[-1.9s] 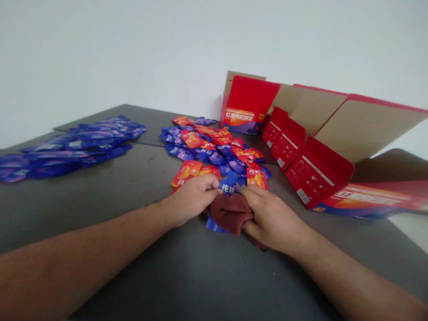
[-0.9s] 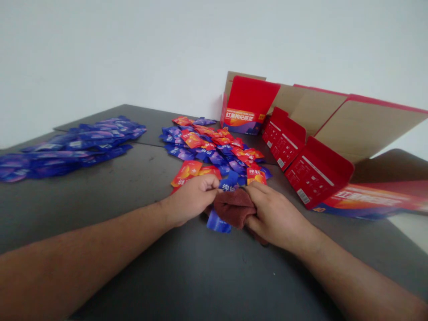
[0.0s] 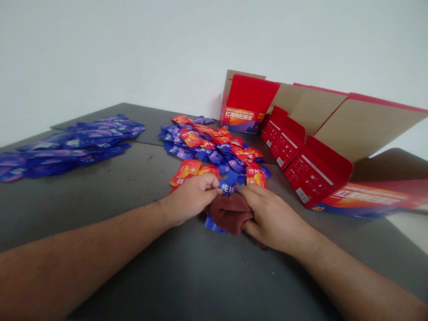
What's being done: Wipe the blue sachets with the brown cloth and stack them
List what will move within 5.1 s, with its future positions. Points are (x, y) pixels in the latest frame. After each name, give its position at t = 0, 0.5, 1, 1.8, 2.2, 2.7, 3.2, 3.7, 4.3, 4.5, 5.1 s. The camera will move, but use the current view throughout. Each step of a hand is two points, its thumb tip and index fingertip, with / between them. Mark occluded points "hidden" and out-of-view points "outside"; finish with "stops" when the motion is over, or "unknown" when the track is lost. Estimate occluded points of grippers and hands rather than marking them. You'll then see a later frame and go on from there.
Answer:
blue sachet: (226, 190) (225, 197) (220, 215) (221, 214) (219, 216) (227, 193) (227, 194) (222, 213) (220, 218) (217, 221) (215, 218)
brown cloth: (232, 214) (228, 230) (239, 200) (239, 198) (236, 202) (231, 218) (230, 219) (244, 190) (245, 189) (237, 203) (235, 204)
left hand: (225, 191)/(216, 194) (226, 191)/(217, 195) (224, 192)/(217, 195) (224, 192)/(218, 195) (225, 192)/(218, 197) (226, 191)/(219, 197) (224, 191)/(217, 197) (225, 194)/(222, 199) (228, 198)/(226, 203) (230, 199)/(232, 202) (225, 194)/(218, 199)
right hand: (246, 216)/(238, 209) (242, 223)/(234, 217) (248, 209)/(245, 204) (248, 206)/(246, 202) (247, 210)/(245, 205) (244, 216)/(240, 210) (244, 217)/(239, 211) (249, 202)/(246, 195) (247, 199)/(239, 188) (246, 205)/(241, 196) (244, 212)/(238, 203)

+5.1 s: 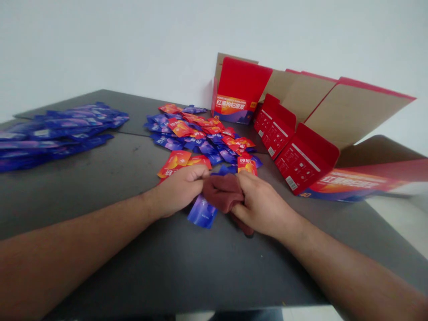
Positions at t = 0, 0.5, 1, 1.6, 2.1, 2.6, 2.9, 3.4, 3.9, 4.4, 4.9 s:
blue sachet: (203, 208) (212, 189) (214, 181) (203, 207) (209, 200) (204, 207) (206, 205) (203, 207) (202, 206) (213, 184) (211, 189)
brown cloth: (224, 193) (209, 229) (220, 202) (225, 194) (235, 176) (227, 191) (229, 188) (226, 192) (224, 193) (217, 209) (212, 222)
right hand: (233, 200)/(226, 191) (225, 217)/(219, 210) (230, 206)/(225, 198) (237, 195)/(234, 190) (239, 186)/(232, 177) (236, 194)/(232, 187) (236, 194)/(232, 186) (237, 198)/(234, 192) (236, 201)/(234, 196) (230, 209)/(224, 201) (226, 215)/(218, 205)

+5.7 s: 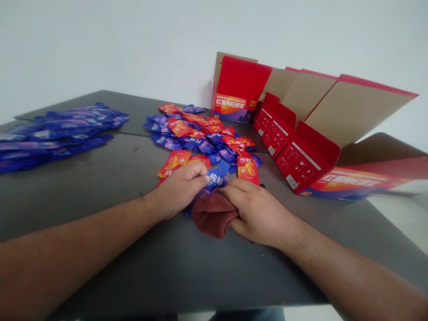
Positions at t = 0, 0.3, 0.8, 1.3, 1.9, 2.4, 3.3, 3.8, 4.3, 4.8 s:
blue sachet: (212, 185) (212, 186) (206, 202) (207, 203) (208, 200) (201, 209) (213, 184) (212, 181) (202, 206) (208, 203)
brown cloth: (215, 214) (215, 214) (229, 182) (233, 180) (237, 176) (223, 199) (210, 221) (215, 209) (225, 193) (232, 182)
right hand: (228, 212)/(221, 203) (229, 210)/(222, 202) (237, 191)/(232, 184) (236, 188)/(230, 179) (237, 184)/(228, 172) (234, 203)/(230, 196) (222, 217)/(217, 207) (225, 213)/(220, 202) (235, 196)/(233, 190) (237, 191)/(234, 183)

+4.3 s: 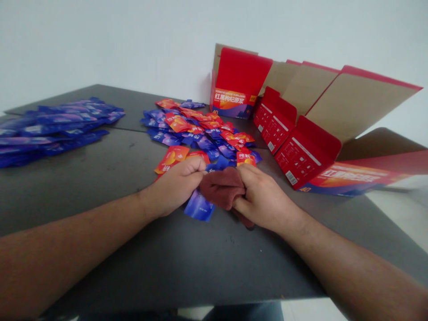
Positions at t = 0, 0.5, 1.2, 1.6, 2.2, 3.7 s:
blue sachet: (200, 202) (206, 199) (210, 179) (211, 180) (203, 204) hidden
brown cloth: (223, 188) (231, 177) (211, 210) (211, 213) (226, 186) (242, 179)
right hand: (234, 191)/(232, 185) (236, 186)/(232, 179) (223, 210)/(218, 201) (227, 206)/(221, 199) (235, 190)/(231, 183) (235, 179)/(231, 172)

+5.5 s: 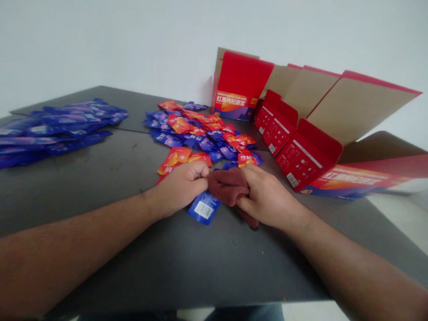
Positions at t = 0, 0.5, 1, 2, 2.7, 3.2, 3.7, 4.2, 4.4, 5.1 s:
blue sachet: (206, 202) (210, 194) (208, 199) (217, 174) (216, 170) (213, 176) (215, 173) (216, 175) (216, 171) (212, 175)
brown cloth: (229, 186) (239, 173) (234, 180) (223, 196) (225, 194) (218, 212) (223, 198) (220, 208) (224, 195) (220, 204)
left hand: (210, 182)/(204, 185) (210, 182)/(205, 184) (210, 182)/(206, 184) (210, 174)/(206, 180) (211, 171)/(206, 177) (212, 171)/(206, 177) (211, 170)/(205, 176) (211, 169)/(206, 176) (211, 169)/(205, 175) (208, 166)/(204, 170)
right hand: (238, 189)/(235, 183) (239, 182)/(234, 173) unknown

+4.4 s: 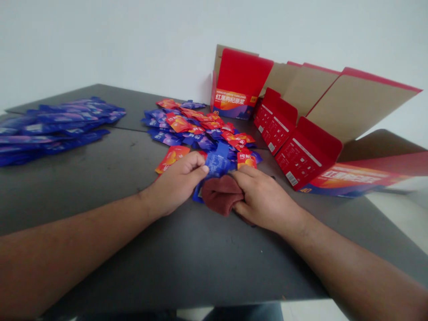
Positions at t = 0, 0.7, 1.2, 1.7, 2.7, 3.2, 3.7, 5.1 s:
blue sachet: (215, 170) (210, 174) (215, 175) (216, 170) (203, 196) (206, 194) stops
brown cloth: (223, 194) (219, 203) (213, 208) (217, 201) (231, 180) (235, 175) hidden (237, 173)
left hand: (209, 168)/(204, 174) (206, 165)/(202, 169) (208, 168)/(204, 175) (209, 168)/(204, 175) (207, 177)/(203, 181) stops
right hand: (234, 198)/(230, 193) (232, 202)/(228, 196) (227, 204)/(222, 197) (227, 202)/(224, 195) (241, 186)/(237, 180) (240, 183)/(229, 171) unknown

